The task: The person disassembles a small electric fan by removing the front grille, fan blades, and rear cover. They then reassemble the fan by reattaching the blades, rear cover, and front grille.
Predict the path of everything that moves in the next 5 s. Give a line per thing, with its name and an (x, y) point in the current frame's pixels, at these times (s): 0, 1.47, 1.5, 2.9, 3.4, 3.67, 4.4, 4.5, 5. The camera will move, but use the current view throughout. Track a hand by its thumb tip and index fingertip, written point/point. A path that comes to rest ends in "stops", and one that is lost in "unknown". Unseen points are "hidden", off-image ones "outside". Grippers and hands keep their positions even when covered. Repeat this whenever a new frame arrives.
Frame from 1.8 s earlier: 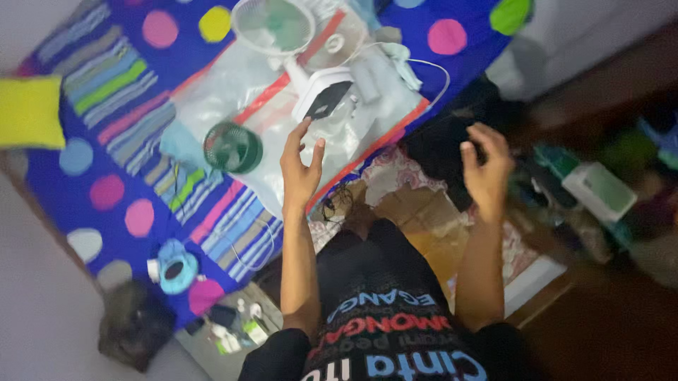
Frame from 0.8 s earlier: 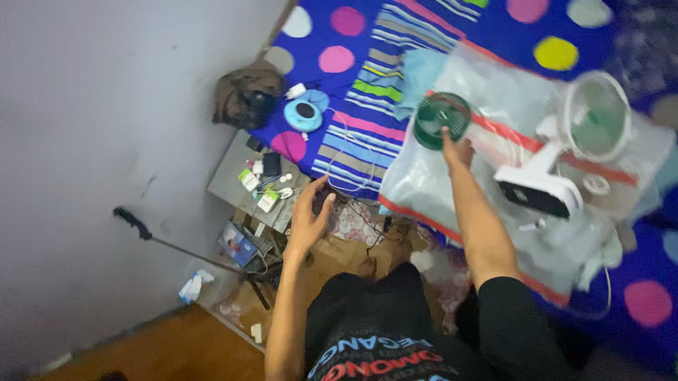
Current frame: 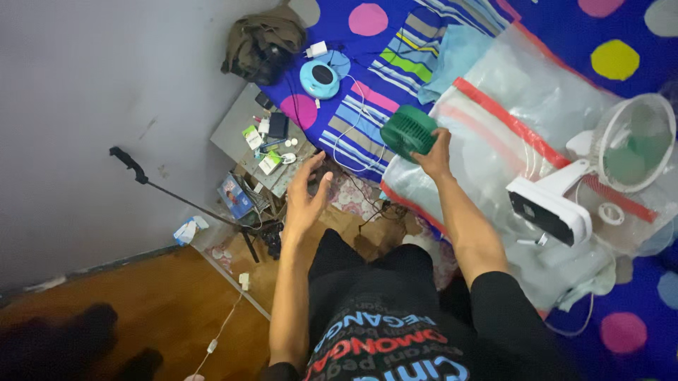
small green fan: (410, 133) outside outside outside outside outside outside outside outside
thin black cable: (371, 206) (371, 206) (371, 206) (371, 206) (371, 206) (490, 229) (483, 198) (511, 196) (513, 185)
left hand: (330, 177)/(322, 154) (465, 223)/(471, 203) (471, 222)/(477, 202) (546, 217)/(548, 197) (535, 216)/(537, 197) (505, 230)/(504, 216) (476, 148)/(479, 167) (506, 126)/(500, 142) (471, 102)/(483, 106)
right hand: (410, 151)/(435, 126) (582, 281)/(651, 306) (590, 282)/(660, 307) (674, 283)/outside outside (671, 288)/outside (677, 296)/outside (677, 293)/outside outside

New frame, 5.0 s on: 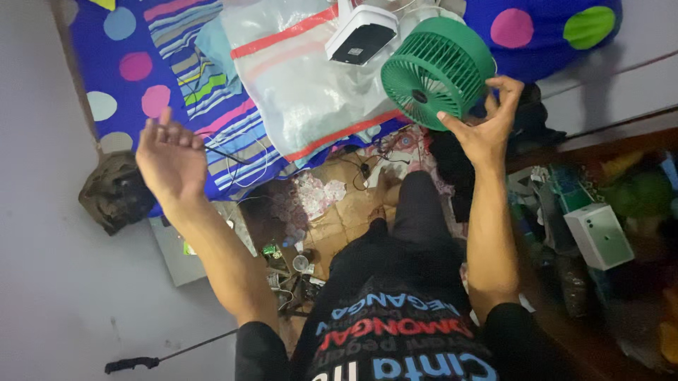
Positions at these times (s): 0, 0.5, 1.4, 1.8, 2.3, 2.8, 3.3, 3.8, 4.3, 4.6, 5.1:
small green fan: (438, 73) (450, 79) (461, 78) (452, 87) (449, 136) (434, 157) (433, 177) (443, 189) (454, 197) (452, 241) (452, 354)
thin black cable: (228, 157) (190, 123) (195, 92) (195, 92) (195, 92) (195, 92) (195, 92) (195, 92) (195, 92) hidden hidden
left hand: (149, 125)/(166, 118) (185, 88)/(189, 115) (272, 141)/(266, 127) (281, 149)/(276, 131) (288, 156)/(288, 138) (283, 174)/(284, 155) (288, 175)/(288, 156) (297, 163)/(301, 144) (347, 158)/(357, 139) (395, 223)/(425, 175) (425, 331)/(466, 311)
right hand: (440, 117)/(488, 86) (451, 119)/(499, 92) (459, 115)/(507, 93) (452, 122)/(499, 102) (443, 170)/(488, 159) (431, 188)/(475, 179) (426, 207)/(471, 200) (432, 221)/(477, 217) (436, 229)/(487, 236) (432, 275)/(490, 283) outside

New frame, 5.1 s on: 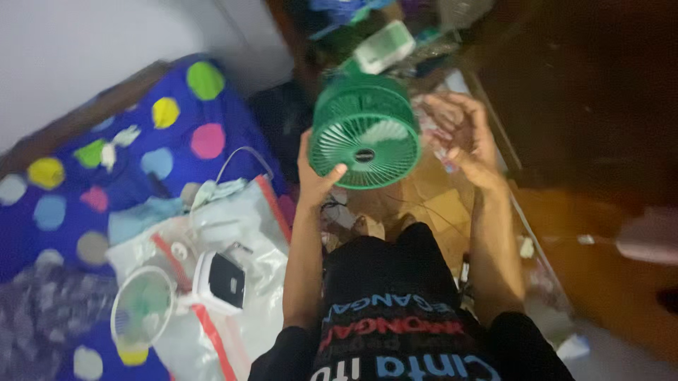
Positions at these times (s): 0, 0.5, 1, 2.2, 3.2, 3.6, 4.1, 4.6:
small green fan: (364, 132) (470, 134) (538, 133) (530, 117) (491, 113) (461, 106) (338, 157) (71, 337)
cream power strip with teal adapter: (525, 247) (525, 247) (525, 247) (525, 247) (525, 247) (509, 170) (477, 129) outside
left hand: (345, 167)/(322, 130) (424, 146)/(418, 106) (478, 136)/(481, 98) (475, 127)/(468, 88) (452, 117)/(443, 84) (429, 112)/(414, 86) (316, 165)/(307, 169) (83, 365)/(110, 343)
right hand: (449, 151)/(452, 101) (571, 215)/(595, 201) (564, 201)/(580, 188) (575, 232)/(584, 223) (498, 181)/(509, 176) (466, 174)/(497, 164) (438, 139)/(471, 124) (120, 249)/(97, 208)

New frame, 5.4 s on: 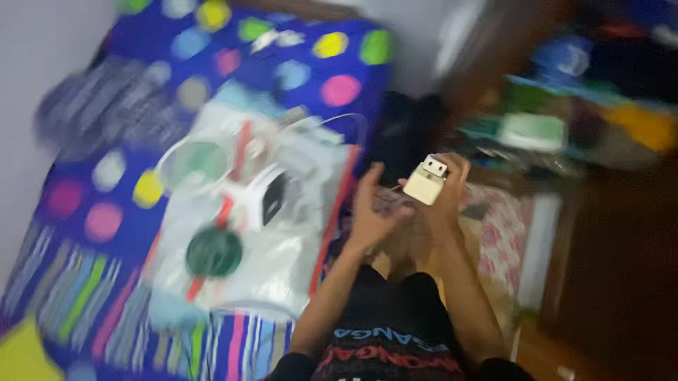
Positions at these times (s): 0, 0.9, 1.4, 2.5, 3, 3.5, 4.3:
cream power strip with teal adapter: (426, 180) outside (640, 243) outside outside outside outside
white power cord with inline switch: hidden (544, 299) (573, 284) (647, 232) (554, 223) (524, 231) (541, 237)
left hand: (398, 207)/(374, 172) (570, 182)/(566, 184) (517, 216)/(511, 225) outside outside (646, 139)/outside (627, 140)/(658, 186)
right hand: (405, 178)/(440, 151) (560, 298)/(568, 292) (556, 253)/(548, 261) (463, 242)/(477, 221) (506, 217)/(523, 224) (450, 223)/(454, 221) (476, 253)/(470, 253)

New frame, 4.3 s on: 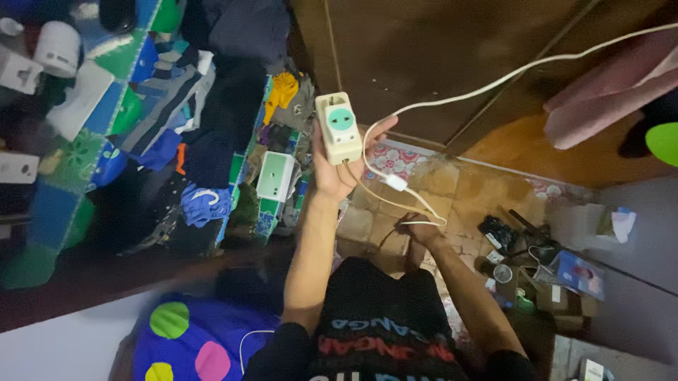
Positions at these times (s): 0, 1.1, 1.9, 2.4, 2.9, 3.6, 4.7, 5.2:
cream power strip with teal adapter: (339, 127) (290, 117) (251, 119) (210, 121) (308, 173) (285, 145) (303, 162) (306, 165)
white power cord with inline switch: (396, 182) (435, 194) (394, 175) (376, 195) (420, 183) (383, 180) (439, 195) (419, 168)
left hand: (312, 120)/(364, 120) (268, 133)/(313, 116) (240, 149)/(292, 104) (218, 149)/(268, 104) (322, 178)/(322, 175) (298, 144)/(319, 157) (304, 162)/(333, 164) (312, 167)/(332, 163)
right hand: (397, 221)/(395, 225) (398, 195)/(398, 191) (358, 199)/(370, 186) (310, 219)/(316, 218) (364, 173)/(358, 181) (357, 188)/(359, 194) (383, 152)/(382, 146) (355, 164)/(361, 153)

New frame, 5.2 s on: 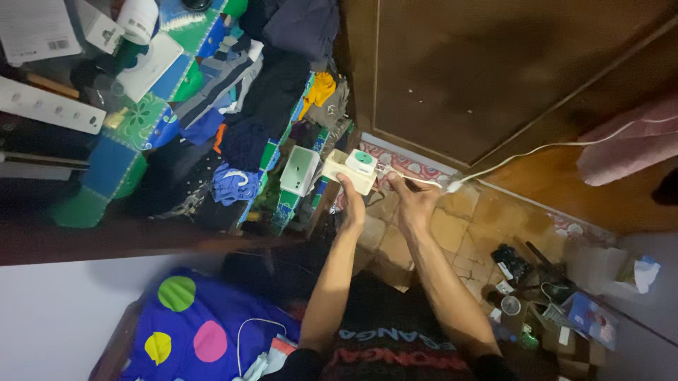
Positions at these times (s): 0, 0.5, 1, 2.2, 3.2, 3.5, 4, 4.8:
cream power strip with teal adapter: (351, 170) (335, 175) (346, 188) (274, 187) (221, 228) stops
white power cord with inline switch: (454, 186) (468, 191) (427, 216) (392, 187) stops
left hand: (341, 175)/(358, 174) (330, 178)/(352, 172) (352, 167)/(357, 188) (283, 243)/(286, 240) (272, 253)/(280, 249) (254, 306)/(256, 292) outside outside
right hand: (389, 176)/(395, 166) (377, 188)/(379, 177) (409, 185)/(407, 154) (299, 152)/(317, 152) (285, 170)/(293, 161) (272, 192)/(265, 187) (229, 378)/(218, 380) outside

